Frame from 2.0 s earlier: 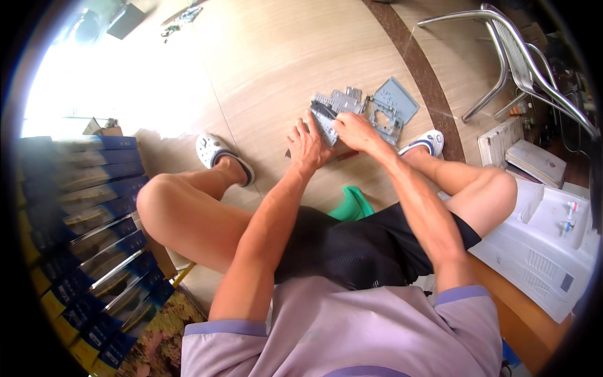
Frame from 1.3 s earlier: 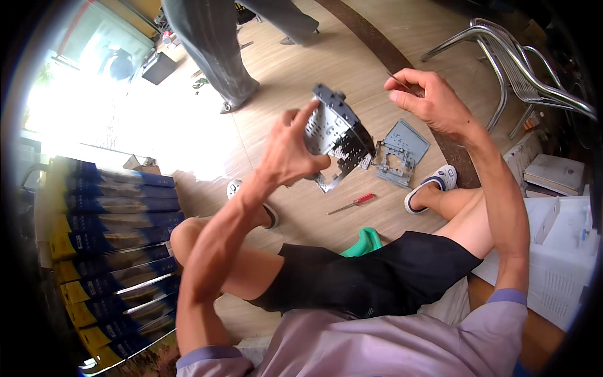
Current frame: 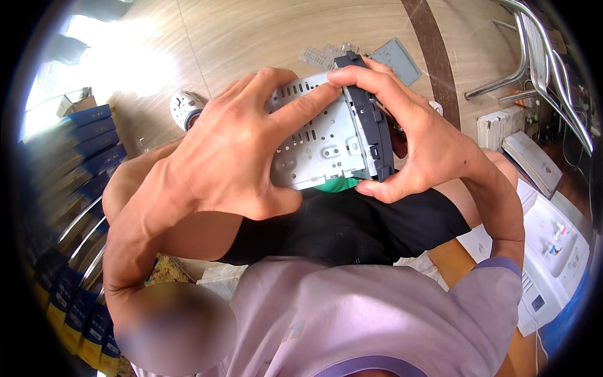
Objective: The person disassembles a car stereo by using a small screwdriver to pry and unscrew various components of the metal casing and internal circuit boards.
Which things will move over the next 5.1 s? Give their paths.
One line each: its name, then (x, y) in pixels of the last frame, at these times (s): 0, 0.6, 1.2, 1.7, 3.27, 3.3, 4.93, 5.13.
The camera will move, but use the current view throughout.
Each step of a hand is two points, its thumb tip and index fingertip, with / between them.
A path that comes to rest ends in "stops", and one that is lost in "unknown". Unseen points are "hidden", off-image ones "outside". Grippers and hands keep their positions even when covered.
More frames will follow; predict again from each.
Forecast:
metal car stereo with black faceplate: (325, 132) (333, 116) (328, 119) (308, 122) (303, 111) (305, 112) (326, 116) (343, 161)
small green-handled screwdriver: (396, 128) (407, 116) (405, 107) (384, 89) hidden hidden hidden (387, 71)
left hand: (269, 178)/(328, 87) (278, 172)/(334, 76) (281, 170)/(339, 81) (281, 171)/(336, 125) (298, 148)/(332, 152) (301, 149)/(333, 154) (272, 35)/(286, 36) (309, 117)/(309, 97)
right hand: (371, 178)/(336, 77) (381, 169)/(346, 66) (381, 198)/(365, 32) (351, 126)/(345, 85) (378, 61)/(346, 95) (372, 63)/(342, 98) (395, 69)/(366, 81) (382, 105)/(352, 91)

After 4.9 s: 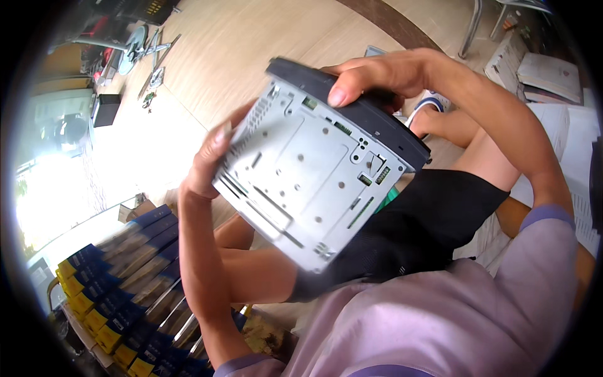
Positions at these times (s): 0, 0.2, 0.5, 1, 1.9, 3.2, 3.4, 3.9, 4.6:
metal car stereo with black faceplate: (316, 162) (354, 188) (361, 191) (363, 171) (358, 168) (375, 159) (361, 150) (318, 167) (254, 180)
small green-handled screwdriver: hidden (347, 96) (339, 99) (319, 81) (305, 77) (322, 51) (304, 37) (346, 23) (236, 29)
left hand: (238, 134)/(266, 111) (301, 170)/(314, 145) (303, 179)/(335, 170) (295, 175)/(333, 154) (290, 131)/(333, 130) (310, 135)/(339, 137) (293, 136)/(321, 135) (212, 167)/(249, 153) (203, 201)/(215, 192)
right hand: (334, 101)/(338, 114) (346, 132)/(338, 125) (347, 135)/(336, 122) (317, 115)/(329, 125) (305, 93)/(320, 115) (359, 79)/(317, 73) (308, 55)/(310, 79) (283, 9)/(291, 48) (240, 16)/(243, 81)

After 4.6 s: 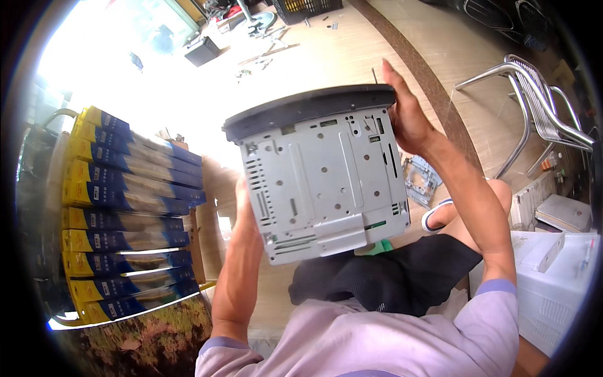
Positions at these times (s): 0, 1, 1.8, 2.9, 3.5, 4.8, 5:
small green-handled screwdriver: (376, 78) (361, 106) (356, 105) (358, 133) (367, 127) stops
left hand: (265, 165)/(279, 165) (283, 174)/(295, 175) (282, 169)/(267, 154) (287, 159)/(298, 150) (289, 163)/(288, 150) stops
right hand: (384, 73)/(357, 109) (364, 93)/(355, 110) (355, 94)/(359, 128) (369, 144)/(362, 132) (379, 135)/(372, 125) (384, 138)/(377, 128) (383, 138)/(377, 128)

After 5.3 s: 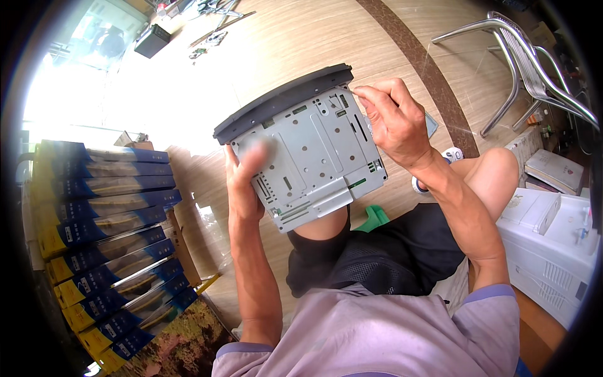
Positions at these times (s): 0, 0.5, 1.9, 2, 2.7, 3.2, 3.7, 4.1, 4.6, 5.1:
metal car stereo with black faceplate: (304, 151) (305, 150) (309, 147) (309, 147) (307, 147) (308, 146) (308, 146) (310, 145) (312, 147) (316, 145)
small green-handled screwdriver: (351, 90) (353, 94) (347, 89) (345, 88) (334, 87) (334, 86) (338, 86) (340, 85) (343, 87) (326, 92)
left hand: (261, 149)/(252, 122) (261, 149)/(252, 124) (267, 145)/(260, 122) (268, 145)/(261, 122) (269, 145)/(256, 120) (268, 141)/(253, 121) (275, 141)/(250, 118) (280, 138)/(251, 118) (279, 135)/(252, 115) (284, 132)/(258, 114)
right hand: (368, 100)/(360, 91) (366, 102)/(352, 91) (362, 95)/(351, 87) (362, 94)/(350, 86) (355, 94)/(341, 85) (353, 93)/(343, 85) (352, 88)/(347, 82) (355, 84)/(350, 82) (354, 85)/(351, 81) (340, 101)/(336, 93)

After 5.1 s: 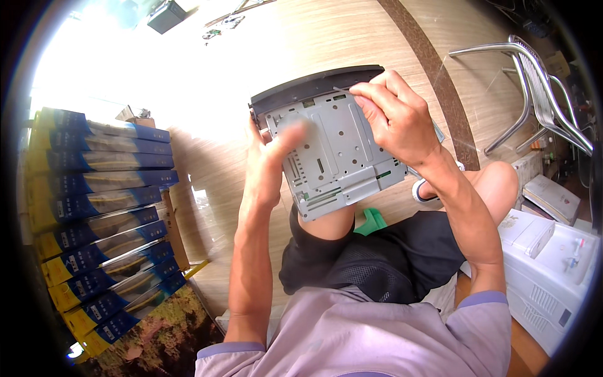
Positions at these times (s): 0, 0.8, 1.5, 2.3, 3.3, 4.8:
small green-handled screwdriver: (349, 91) (346, 94) (340, 93) (340, 91) (324, 96) (318, 91)
left hand: (301, 126)/(272, 103) (298, 127)/(272, 108) (297, 127)/(270, 108) (291, 127)/(271, 107) (302, 123)/(273, 107) (316, 125)/(272, 107)
right hand: (361, 102)/(359, 93) (356, 100)/(352, 92) (352, 99)/(348, 92) (350, 96)/(346, 90) (339, 105)/(331, 96) (342, 97)/(333, 88)

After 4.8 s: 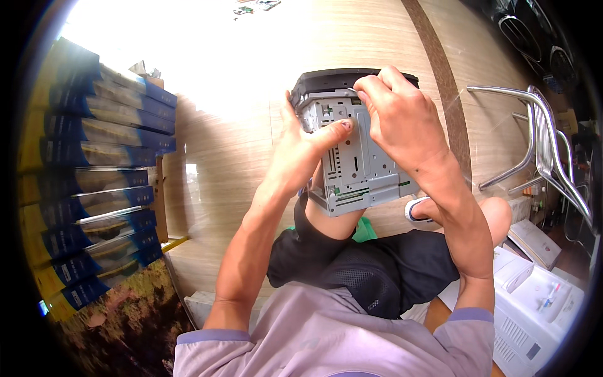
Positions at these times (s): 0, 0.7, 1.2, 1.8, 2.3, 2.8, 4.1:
metal car stereo with black faceplate: (358, 143) (361, 143) (360, 144) (365, 139) (369, 148) (386, 153) (414, 162)
small green-handled screwdriver: (355, 91) (381, 102) (409, 105) (405, 79) hidden hidden (470, 137)
left hand: (346, 124)/(300, 96) (361, 128)/(291, 94) (365, 129)/(287, 93) (367, 141)/(308, 115) (350, 124)/(359, 135) (368, 125)/(378, 149) (429, 141)/(421, 156)
right hand: (376, 103)/(370, 93) (390, 107)/(398, 111) (383, 104)/(390, 68) (382, 99)/(376, 76) (407, 109)/(398, 79) (431, 127)/(424, 97) (461, 153)/(466, 133)

